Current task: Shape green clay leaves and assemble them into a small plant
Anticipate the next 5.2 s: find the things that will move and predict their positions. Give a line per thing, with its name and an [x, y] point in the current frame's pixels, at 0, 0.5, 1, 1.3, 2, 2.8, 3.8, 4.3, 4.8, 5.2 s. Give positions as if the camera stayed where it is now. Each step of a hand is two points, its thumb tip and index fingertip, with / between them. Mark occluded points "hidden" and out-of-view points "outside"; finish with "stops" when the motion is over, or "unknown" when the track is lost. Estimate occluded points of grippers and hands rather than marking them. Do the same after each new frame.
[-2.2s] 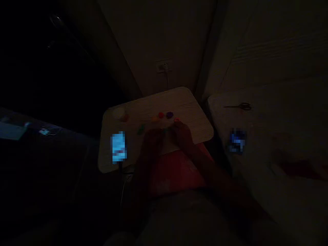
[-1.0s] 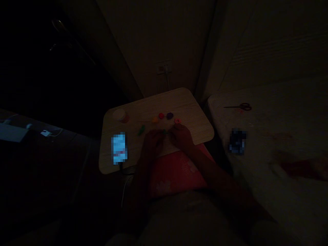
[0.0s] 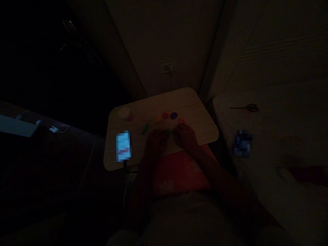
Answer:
teal sculpting tool: hidden hidden hidden hidden hidden hidden hidden hidden [176, 125] [179, 131]
left hand: [165, 138]/[169, 136] [166, 138]/[169, 137] [165, 139]/[169, 136] [166, 138]/[169, 137] [165, 138]/[169, 136] [165, 137]/[168, 136] [164, 137]/[168, 135] [160, 133]/[161, 129] [166, 132]/[166, 131] [168, 128]/[164, 128]
right hand: [175, 132]/[173, 133] [175, 133]/[174, 134] [175, 133]/[173, 133] [176, 133]/[174, 134] [175, 133]/[174, 135] [175, 134]/[173, 135] [174, 135]/[173, 136] [178, 130]/[174, 129] [180, 127]/[177, 126] [173, 133]/[174, 132]

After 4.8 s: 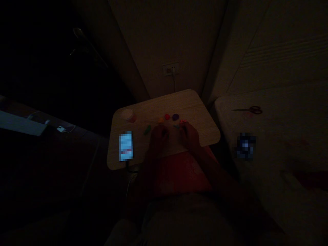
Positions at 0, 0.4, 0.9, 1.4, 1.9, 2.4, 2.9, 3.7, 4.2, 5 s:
elongated green clay lump: [148, 130] [148, 130] [148, 130] [148, 130] [148, 130] [148, 129] [152, 131] [162, 134] [163, 134] [163, 138]
teal sculpting tool: [178, 126] [181, 133] [184, 131] [183, 131] [182, 131] [180, 126] [195, 119] [180, 128] [179, 130] [180, 135]
left hand: [167, 133]/[168, 132] [170, 129]/[165, 129] [171, 131]/[168, 131] [171, 130]/[167, 130] [164, 130]/[163, 130] [150, 131]/[149, 127] [156, 132]/[154, 129] [169, 135]/[166, 132] [169, 136]/[167, 132] [170, 137]/[170, 136]
right hand: [181, 128]/[178, 128] [174, 134]/[175, 134] [179, 132]/[179, 134] [177, 134]/[177, 135] [178, 133]/[175, 131] [180, 128]/[178, 125] [195, 123]/[193, 124] [171, 133]/[174, 135] [170, 133]/[170, 134] [171, 135]/[170, 135]

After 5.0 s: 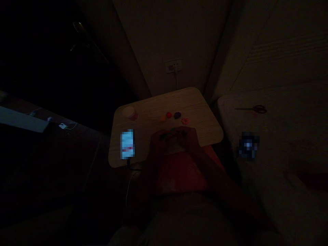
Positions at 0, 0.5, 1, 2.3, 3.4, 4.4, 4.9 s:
elongated green clay lump: [165, 136] [145, 128] [151, 125] [150, 125] [150, 125] [150, 125] [163, 131]
teal sculpting tool: [181, 133] [197, 123] [192, 125] [185, 130] stops
left hand: [172, 135]/[172, 135] [149, 127]/[149, 125] [151, 126]/[150, 122] [174, 131]/[172, 136] [174, 132]/[174, 135] [150, 126]/[150, 122] [166, 132]/[166, 130]
right hand: [172, 133]/[171, 133] [185, 123]/[185, 125] [180, 129]/[180, 129] [176, 134]/[176, 135] [177, 133]/[178, 135] [176, 133]/[177, 133] [175, 135]/[175, 133]

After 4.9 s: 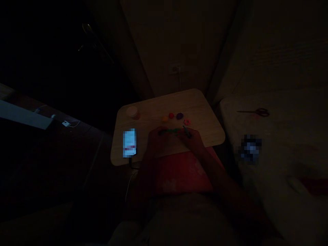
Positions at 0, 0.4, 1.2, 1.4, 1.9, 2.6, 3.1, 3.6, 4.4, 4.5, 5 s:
elongated green clay lump: [165, 131] [168, 135] [169, 136] [169, 136] [167, 135] [167, 134] [171, 139] [169, 137] stops
left hand: [168, 132]/[168, 130] [173, 137]/[174, 134] [175, 137]/[175, 135] [176, 137]/[175, 136] [172, 135]/[171, 135] [172, 136]/[171, 135] [179, 140]/[178, 136] [177, 136]/[177, 136] [176, 135]/[175, 136] stops
right hand: [177, 136]/[176, 133] [177, 135]/[176, 133] [178, 135]/[179, 135] [179, 134]/[180, 137] [183, 130]/[183, 132] [178, 136]/[178, 133] [178, 137]/[180, 140] [179, 137]/[179, 136] stops

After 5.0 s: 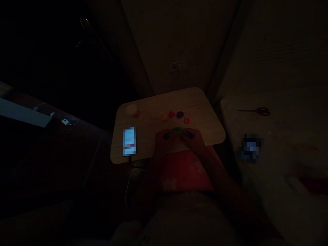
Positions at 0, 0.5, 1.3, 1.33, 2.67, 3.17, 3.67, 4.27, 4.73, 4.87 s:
elongated green clay lump: [167, 135] [151, 125] [165, 130] [167, 130] hidden [151, 124] stops
teal sculpting tool: [188, 134] [188, 130] [187, 131] [188, 131] [190, 128] [188, 132] [191, 127] [191, 131] [192, 135] [191, 134]
small green clay piece: hidden hidden hidden hidden [183, 130] [177, 134] [176, 134] [179, 133] [179, 136] [178, 136]
left hand: [176, 133]/[175, 134] [154, 122]/[155, 122] [168, 133]/[168, 130] [169, 133]/[169, 131] [153, 124]/[155, 119] [182, 133]/[180, 134] [177, 132]/[175, 137] [176, 131]/[176, 131] [182, 139]/[180, 135] [183, 139]/[181, 135]
right hand: [180, 135]/[180, 135] [181, 133]/[180, 131] [178, 135]/[179, 132] [179, 135]/[179, 131] [184, 130]/[183, 132] [181, 134]/[182, 136] [188, 128]/[185, 131] [182, 132]/[184, 136] [179, 136]/[182, 138] [180, 136]/[182, 137]

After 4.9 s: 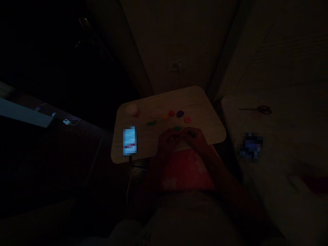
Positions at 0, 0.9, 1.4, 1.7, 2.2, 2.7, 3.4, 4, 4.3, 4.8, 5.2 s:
left hand: [183, 138]/[181, 134] [182, 136]/[180, 132] [179, 134]/[175, 133] [179, 135]/[178, 133] [180, 135]/[180, 134] [178, 134]/[178, 132] [179, 132]/[174, 129] [179, 132]/[176, 133] [180, 134]/[176, 132] [181, 136]/[175, 132] [182, 135]/[175, 131]

